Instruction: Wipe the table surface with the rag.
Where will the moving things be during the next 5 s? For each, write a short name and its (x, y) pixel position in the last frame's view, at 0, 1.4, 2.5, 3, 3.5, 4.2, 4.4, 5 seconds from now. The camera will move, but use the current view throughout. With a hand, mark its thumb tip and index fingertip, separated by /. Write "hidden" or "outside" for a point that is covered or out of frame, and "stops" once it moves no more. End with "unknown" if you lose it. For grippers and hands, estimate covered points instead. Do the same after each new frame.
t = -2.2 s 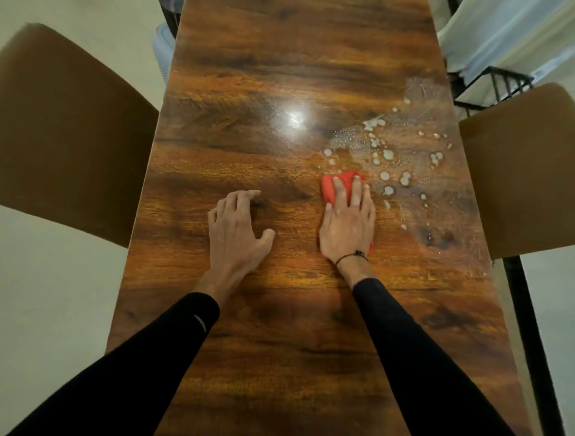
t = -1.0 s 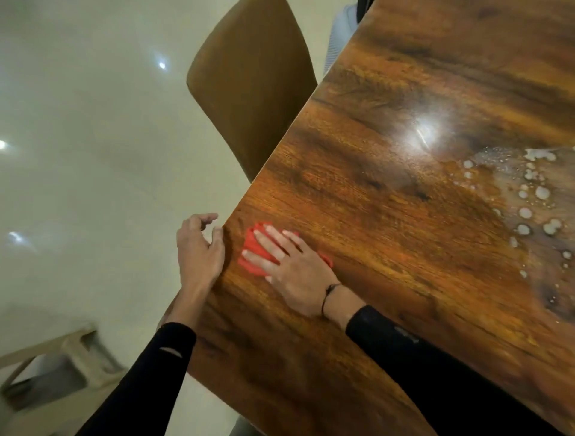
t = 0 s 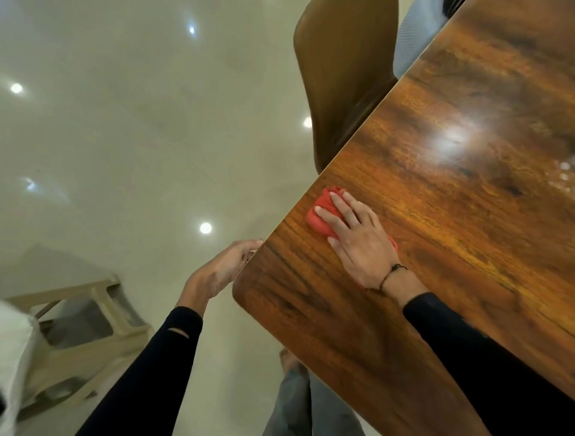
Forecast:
red rag: (331, 213) (271, 325) (334, 282) (395, 351) (418, 423) (421, 435) outside outside
left hand: (261, 241)/(280, 253) (238, 302)/(269, 286) (309, 364)/(331, 348) (333, 386)/(353, 361) (371, 421)/(396, 395) outside/(435, 432) outside outside
right hand: (330, 234)/(319, 205) (287, 349)/(256, 332) (342, 301)/(320, 276) (414, 371)/(381, 350) outside/(400, 421) outside outside outside

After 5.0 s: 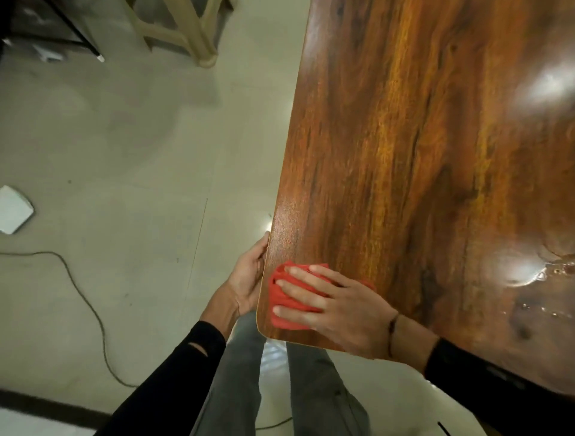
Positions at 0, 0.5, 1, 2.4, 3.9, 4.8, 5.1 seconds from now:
red rag: (298, 296) (273, 282) (336, 234) (398, 222) (471, 322) outside (556, 314)
left hand: (267, 235)/(300, 247) (275, 238)/(300, 254) (266, 257)/(297, 266) (269, 204)/(276, 230) (404, 262)/(399, 242) (523, 262)/(529, 251) (540, 244)/(538, 238)
right hand: (314, 329)/(274, 301) (283, 316)/(256, 280) (325, 253)/(332, 217) (379, 248)/(389, 208) (474, 351)/(458, 314) outside (543, 340)/(555, 302)

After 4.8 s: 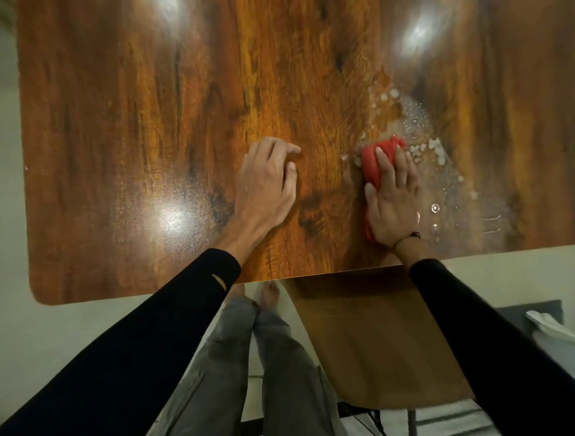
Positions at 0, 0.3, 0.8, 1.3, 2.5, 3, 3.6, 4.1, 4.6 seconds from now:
red rag: (382, 164) (335, 206) (381, 114) (443, 127) (309, 172) (279, 135) (322, 142) (427, 173) (454, 207)
left hand: (287, 163)/(293, 153) (293, 143)/(299, 140) (283, 146)/(289, 139) (289, 146)/(297, 141) (231, 163)/(243, 152) (230, 186)/(246, 176) (250, 188)/(264, 179) (325, 180)/(332, 170) (386, 165)/(391, 157)
right hand: (368, 181)/(382, 149) (331, 232)/(330, 195) (367, 133)/(374, 97) (433, 144)/(437, 121) (308, 193)/(286, 171) (273, 150)/(260, 123) (318, 156)/(308, 130) (422, 190)/(412, 162) (454, 226)/(440, 198)

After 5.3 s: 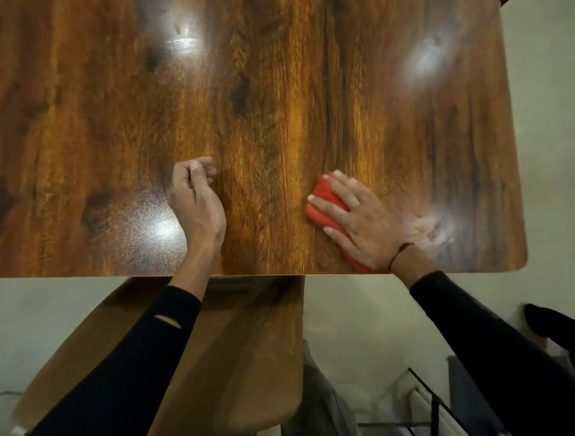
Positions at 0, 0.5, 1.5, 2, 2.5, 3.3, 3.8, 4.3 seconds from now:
red rag: (330, 204) (293, 229) (321, 178) (261, 167) (248, 157) (265, 143) (223, 194) (145, 133)
left hand: (190, 165)/(208, 162) (226, 147)/(242, 147) (138, 122)/(166, 124) (92, 140)/(123, 138) (109, 145)/(135, 146) (128, 167)/(138, 162) (140, 203)/(118, 169) (128, 200)/(103, 169)
right hand: (324, 225)/(313, 192) (288, 251)/(274, 218) (314, 191)/(309, 166) (243, 92)/(272, 129) (234, 158)/(265, 121) (245, 149)/(266, 109) (216, 221)/(204, 178) (136, 158)/(130, 113)

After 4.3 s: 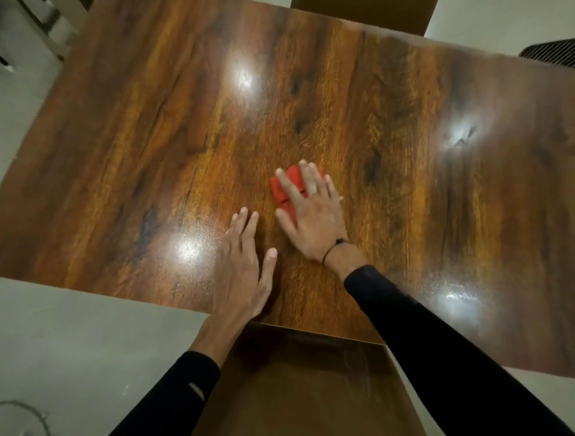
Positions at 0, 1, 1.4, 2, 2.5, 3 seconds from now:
red rag: (292, 188) (299, 242) (260, 215) (246, 216) (255, 252) (179, 269)
left hand: (270, 247)/(251, 214) (218, 236)/(215, 212) (185, 237)/(199, 214) (120, 282)/(147, 263) (137, 282)/(139, 279) (126, 288)/(123, 293)
right hand: (278, 208)/(284, 169) (297, 267)/(279, 227) (251, 234)/(248, 193) (237, 234)/(232, 196) (260, 274)/(230, 241) (187, 292)/(154, 261)

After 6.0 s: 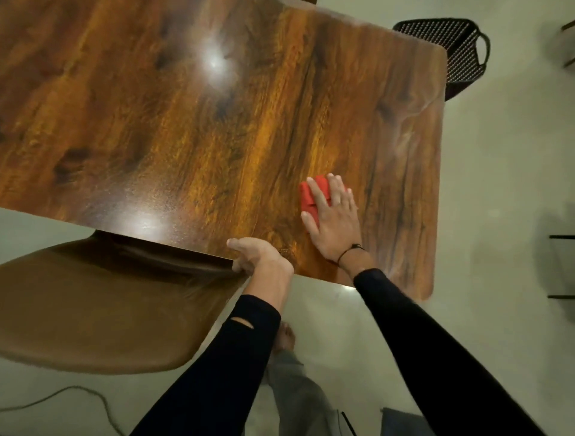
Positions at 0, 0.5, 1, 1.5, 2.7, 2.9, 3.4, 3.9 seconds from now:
red rag: (316, 198) (385, 221) (406, 262) (415, 265) (429, 167) (431, 122) (432, 114) (434, 110)
right hand: (304, 212)/(312, 181) (375, 234)/(380, 204) (400, 282)/(399, 245) (407, 284)/(407, 247) (416, 167)/(437, 151) (422, 122)/(443, 108) (423, 114)/(443, 99) (425, 113)/(443, 98)

